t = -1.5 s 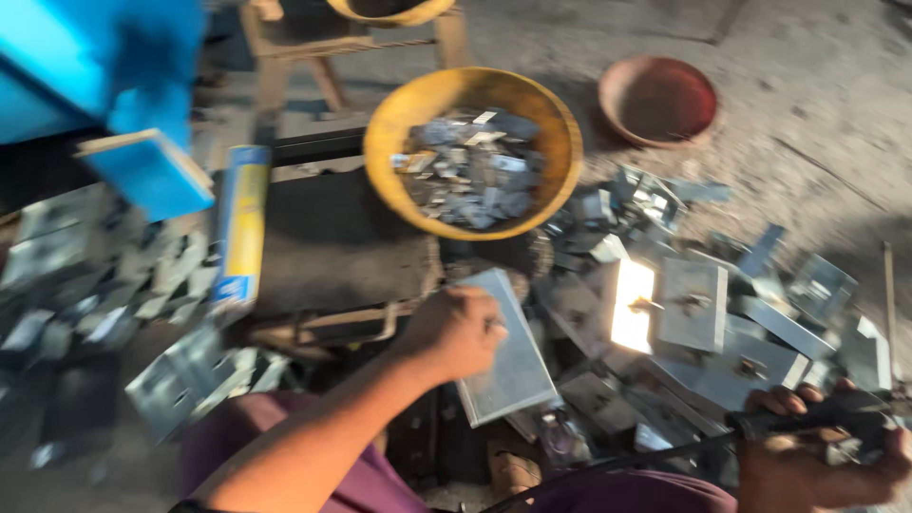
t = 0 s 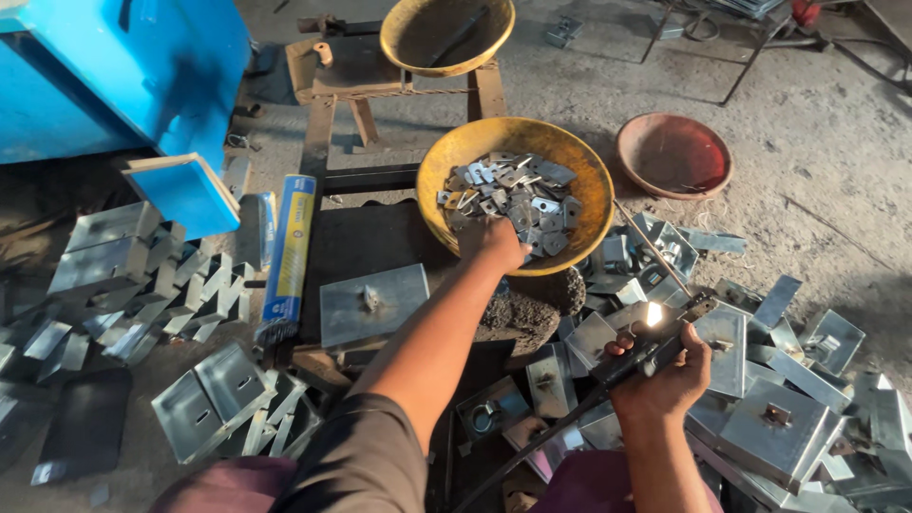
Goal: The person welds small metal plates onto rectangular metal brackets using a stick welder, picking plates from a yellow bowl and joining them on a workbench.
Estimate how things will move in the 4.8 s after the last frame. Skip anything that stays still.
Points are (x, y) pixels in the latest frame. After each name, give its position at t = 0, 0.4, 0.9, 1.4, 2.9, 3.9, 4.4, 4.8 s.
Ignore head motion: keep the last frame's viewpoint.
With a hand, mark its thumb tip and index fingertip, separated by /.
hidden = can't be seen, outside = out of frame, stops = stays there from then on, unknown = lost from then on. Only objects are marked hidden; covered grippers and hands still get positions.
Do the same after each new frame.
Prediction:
black welding electrode holder with rod: (658, 342) (667, 344) (670, 345) (647, 342) (447, 382) (440, 381) stops
small metal plate with hole: hidden hidden (515, 228) (448, 349) (346, 348) (345, 351) hidden hidden
left hand: (528, 250)/(502, 230) (514, 240)/(503, 228) (526, 238)/(515, 225) (480, 353)/(466, 346) (374, 347)/(380, 351) stops
right hand: (692, 330)/(661, 314) (703, 334)/(673, 315) (706, 336)/(676, 319) (680, 325)/(657, 318) (422, 411)/(451, 354) (414, 414)/(444, 360) (420, 402)/(435, 363) (420, 398)/(432, 371)

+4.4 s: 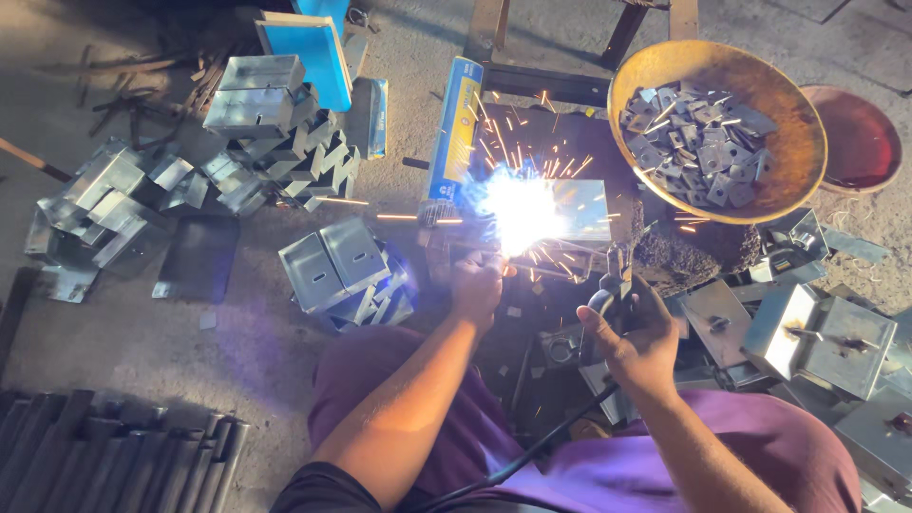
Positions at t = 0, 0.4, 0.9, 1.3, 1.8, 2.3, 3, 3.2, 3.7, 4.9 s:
black welding electrode holder with rod: (613, 296) (615, 294) (617, 294) (616, 294) (626, 288) (548, 339) (497, 327) (493, 318) (491, 318) (503, 306)
left hand: (504, 256)/(506, 263) (504, 256)/(507, 261) (504, 255)/(508, 262) (507, 246)/(509, 253) (508, 248)/(509, 255) (546, 293)/(539, 300) (569, 307)/(561, 308) (569, 307)/(562, 307) (568, 309)/(562, 306) (559, 313)/(555, 303)
right hand: (585, 312)/(606, 280) (588, 309)/(606, 287) (591, 305)/(606, 284) (589, 305)/(604, 292) (596, 305)/(616, 273) (528, 366)/(545, 314) (480, 350)/(476, 301) (474, 347)/(469, 299) (462, 341)/(462, 300) (520, 326)/(520, 297)

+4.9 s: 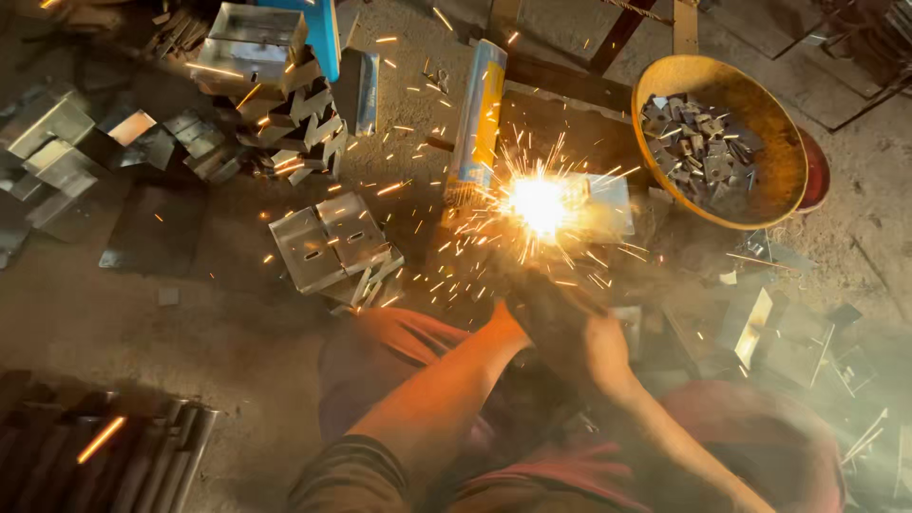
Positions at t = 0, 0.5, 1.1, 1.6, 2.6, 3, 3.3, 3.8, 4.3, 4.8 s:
black welding electrode holder with rod: (524, 296) (799, 287) (830, 297) (794, 291) (739, 285) (740, 284) (724, 283) (719, 289) (697, 287) (656, 280)
rectangular metal box bracket: (581, 207) (581, 207) (567, 198) (572, 194) (583, 214) (602, 210) stops
small metal plate with hole: hidden hidden hidden hidden hidden hidden (521, 313) (545, 272) (531, 254) (539, 235)
left hand: (569, 307)/(562, 298) (627, 290)/(624, 269) (618, 245)/(615, 240) (604, 250)/(612, 234) (528, 255)/(540, 175) (537, 242)/(532, 178) (532, 321)/(529, 315) (555, 268)/(553, 256) (545, 251)/(545, 250) (539, 243)/(540, 255)
right hand: (558, 314)/(558, 286) (842, 281)/(794, 277) (876, 283)/(846, 278) (841, 277)/(808, 275) (772, 267)/(748, 266) (758, 267)/(742, 268) (741, 263)/(727, 259) (732, 266)/(720, 256) (708, 270)/(700, 263) (634, 302)/(664, 260)

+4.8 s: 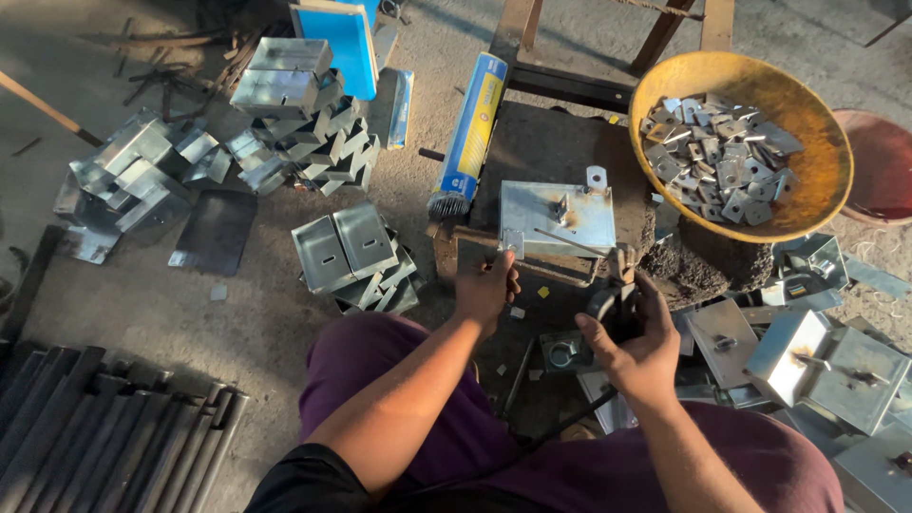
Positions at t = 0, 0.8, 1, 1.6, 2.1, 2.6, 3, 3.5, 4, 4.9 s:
black welding electrode holder with rod: (613, 296) (598, 301) (606, 300) (605, 297) (606, 295) (606, 295) (604, 303) (612, 302) (548, 333) (504, 311)
left hand: (511, 253)/(513, 266) (511, 255)/(509, 271) (512, 255)/(507, 272) (511, 256)/(509, 265) (512, 252)/(509, 268) (512, 250)/(510, 265) (511, 245)/(510, 260) (513, 249)/(512, 263) (548, 306)/(546, 310) (526, 295)/(536, 288)
right hand: (585, 320)/(626, 273) (569, 323)/(605, 281) (575, 319)/(609, 279) (579, 321)/(604, 283) (581, 313)/(602, 284) (584, 309)/(605, 281) (582, 318)/(600, 296) (587, 312)/(621, 273) (538, 369)/(541, 326) (466, 326)/(471, 292)

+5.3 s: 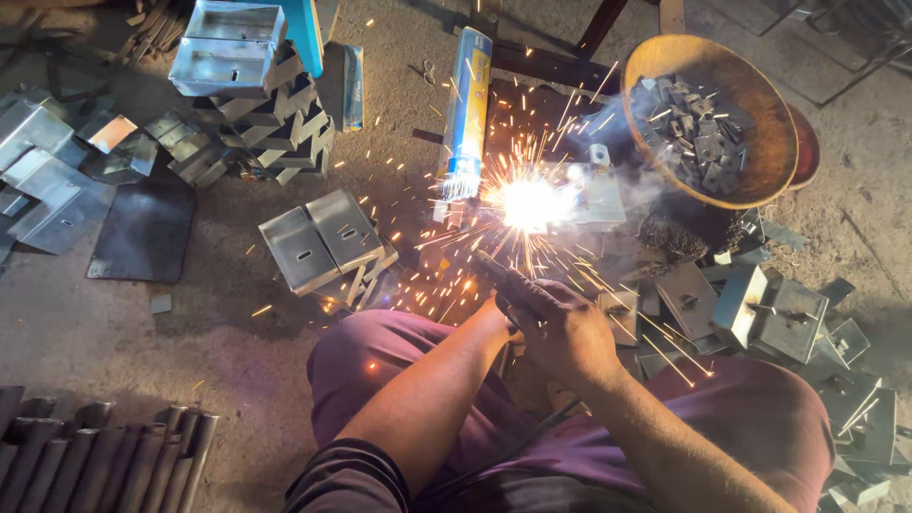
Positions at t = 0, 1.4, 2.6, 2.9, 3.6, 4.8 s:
black welding electrode holder with rod: (513, 288) (521, 290) (863, 355) (877, 394) (862, 411) (856, 365)
rectangular metal box bracket: (576, 197) hidden (590, 266) (709, 231) hidden hidden
rectangular metal box bracket: (740, 304) (740, 304) (740, 304) (740, 304) (740, 304) (745, 233)
left hand: (517, 268)/(522, 256) (548, 299)/(557, 284) (589, 251)/(581, 262) (712, 196)/(690, 200) (692, 282)/(675, 290) (700, 235)/(702, 229)
right hand: (510, 311)/(506, 278) (526, 313)/(525, 278) outside/(881, 339) outside/(904, 387) outside/(868, 391) (888, 369)/(866, 364)

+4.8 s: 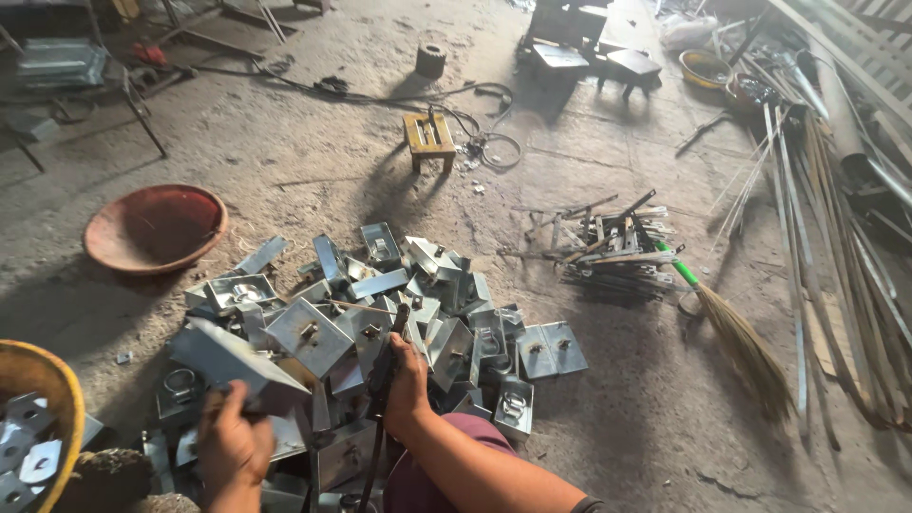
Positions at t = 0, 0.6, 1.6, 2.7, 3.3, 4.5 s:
black welding electrode holder with rod: (388, 359) (359, 407) (258, 455) (271, 434) (277, 435) (283, 426)
rectangular metal box bracket: (239, 365) outside outside outside stops
left hand: (230, 395)/(228, 385) outside outside (13, 477)/(24, 484) (51, 443)/(47, 448) outside
right hand: (397, 337)/(390, 348) (364, 365)/(360, 381) (244, 424)/(244, 438) (266, 408)/(261, 421) (272, 402)/(259, 408) (275, 391)/(270, 407)

